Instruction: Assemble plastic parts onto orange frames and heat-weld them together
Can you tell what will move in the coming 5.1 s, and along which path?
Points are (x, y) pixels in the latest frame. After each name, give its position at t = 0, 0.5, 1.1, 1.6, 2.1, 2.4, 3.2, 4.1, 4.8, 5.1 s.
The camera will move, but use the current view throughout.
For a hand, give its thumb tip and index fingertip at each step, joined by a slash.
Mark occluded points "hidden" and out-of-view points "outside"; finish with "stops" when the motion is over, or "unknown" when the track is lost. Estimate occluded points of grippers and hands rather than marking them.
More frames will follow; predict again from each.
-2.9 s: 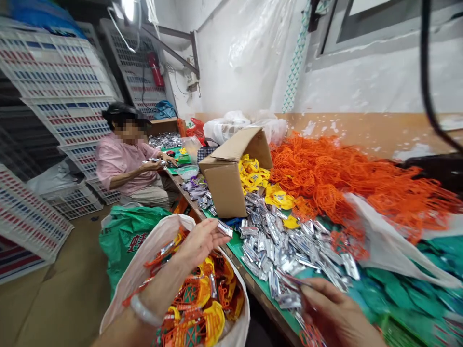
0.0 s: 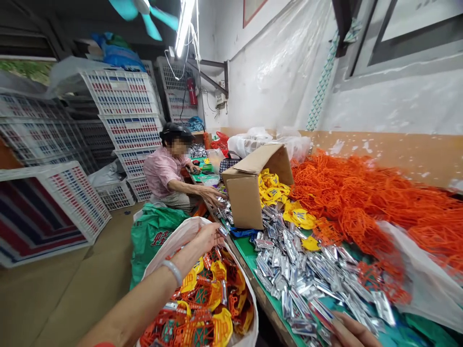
silver plastic strip: hidden (282, 302) outside outside outside outside outside outside stops

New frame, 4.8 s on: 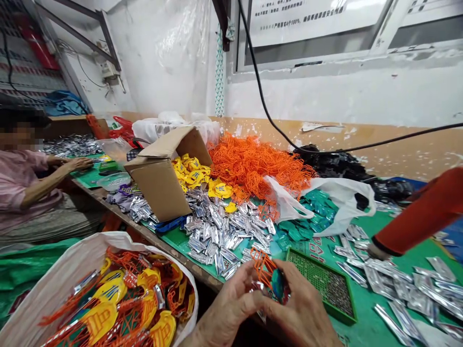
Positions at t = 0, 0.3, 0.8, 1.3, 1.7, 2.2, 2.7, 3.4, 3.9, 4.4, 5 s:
orange plastic frame with teal cap: (268, 276) (245, 281) (229, 287) (220, 255) (250, 263) (259, 279) (268, 297) (249, 285) (249, 287) (245, 313) outside
yellow plastic shell: (231, 207) (231, 207) (228, 204) (248, 228) (258, 263) (272, 272) (286, 297) (285, 304) (285, 305) (275, 301) (254, 299)
left hand: (262, 288)/(269, 261) (235, 255)/(240, 252) (219, 255)/(223, 254) (218, 237)/(219, 231) (272, 279)/(273, 273) (269, 298)/(276, 310) (258, 307)/(279, 285) (270, 323)/(283, 298) (275, 328)/(284, 301) (262, 332)/(286, 305) (251, 286)/(258, 301)
right hand: (258, 293)/(262, 267) (251, 247)/(250, 235) (229, 205)/(230, 202) (251, 222)/(253, 229) (265, 253)/(255, 256) (263, 279)/(270, 249) (286, 323)/(297, 269) (277, 336)/(293, 279) (276, 335)/(288, 280) (268, 319)/(276, 272) (259, 300)/(249, 280)

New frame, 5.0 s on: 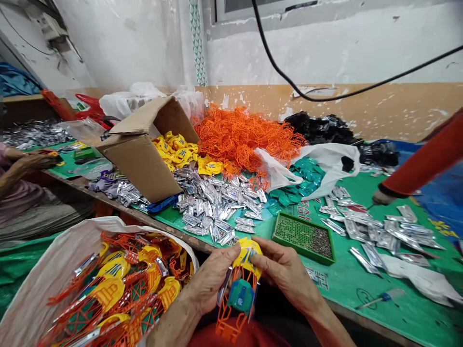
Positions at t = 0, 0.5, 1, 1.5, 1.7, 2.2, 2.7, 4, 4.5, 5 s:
orange plastic frame with teal cap: (237, 299) (250, 290) (257, 293) (274, 298) (274, 297) (270, 286) (272, 291) (275, 297) stops
yellow plastic shell: (247, 255) (256, 257) (262, 255) (279, 264) (278, 263) (274, 252) (277, 257) (279, 260) (278, 260) (280, 264)
orange corded electric tool: (425, 162) (425, 162) (395, 172) (370, 179) (364, 187) (362, 190) (361, 191) (401, 203) (398, 206) (397, 214)
left hand: (244, 246)/(252, 257) (264, 265)/(259, 263) (265, 259)/(266, 260) (283, 264)/(284, 268) (284, 263)/(287, 267) (281, 252)/(284, 261) (284, 257)/(286, 263) (288, 260)/(291, 267) (285, 261)/(290, 268) (289, 265)/(293, 269)
right hand: (252, 256)/(243, 241) (259, 262)/(255, 250) unknown

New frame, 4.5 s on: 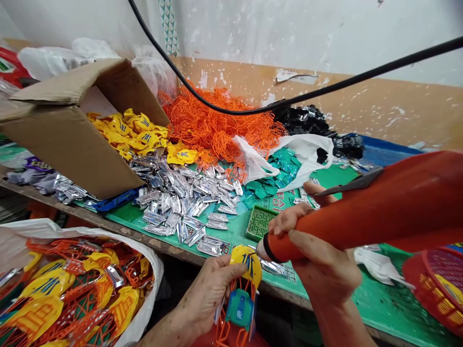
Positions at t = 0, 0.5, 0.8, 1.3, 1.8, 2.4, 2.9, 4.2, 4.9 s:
orange plastic frame with teal cap: (238, 308) (239, 312) (238, 313) (234, 303) (228, 299) (233, 305) (229, 305) (231, 310) (235, 312)
yellow plastic shell: (246, 263) (247, 268) (246, 266) (238, 259) (236, 251) (244, 257) (237, 257) (238, 259) (241, 260)
orange corded electric tool: (376, 212) (374, 222) (390, 221) (407, 211) (422, 212) (445, 221) (458, 214) (442, 231) (443, 233)
left hand: (253, 265)/(258, 271) (256, 270)/(261, 272) (253, 269)/(257, 273) (241, 259)/(245, 261) (232, 253)/(252, 251) (241, 259)/(254, 256) (235, 258)/(245, 256) (237, 263)/(246, 251) (240, 262)/(250, 259)
right hand: (291, 227)/(310, 187) (283, 237)/(303, 197) (297, 233)/(317, 195) (315, 226)/(330, 191) (314, 236)/(331, 181) (362, 284)/(343, 195) (348, 261)/(351, 189) (325, 261)/(334, 198) (316, 257)/(331, 197)

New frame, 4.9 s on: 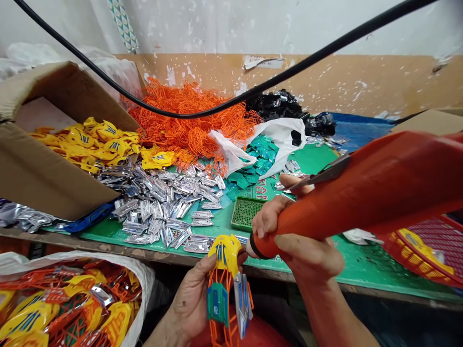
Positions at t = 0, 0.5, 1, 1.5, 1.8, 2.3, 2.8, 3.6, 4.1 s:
orange plastic frame with teal cap: (222, 303) (224, 302) (228, 303) (228, 310) (228, 306) (227, 306) (228, 309) (228, 311) (225, 308)
yellow plastic shell: (225, 253) (226, 251) (228, 258) (228, 262) (227, 259) (228, 259) (229, 262) stops
orange corded electric tool: (365, 193) (368, 193) (373, 193) (340, 207) (327, 206) (326, 206) (336, 206) (338, 211) (344, 219)
left hand: (223, 255)/(233, 250) (224, 254)/(234, 244) (232, 260)/(236, 258) (233, 263)/(239, 267) (233, 261)/(239, 266) (233, 259)/(240, 264) (234, 262)/(240, 265) (235, 265)/(240, 270) (231, 266)/(235, 279)
right hand: (273, 236)/(286, 177) (272, 233)/(284, 175) (296, 224)/(314, 178) (255, 235)/(280, 177) (249, 234)/(271, 178) (246, 234)/(267, 184) (249, 235)/(269, 185) (247, 240)/(254, 216) (247, 244)/(257, 219)

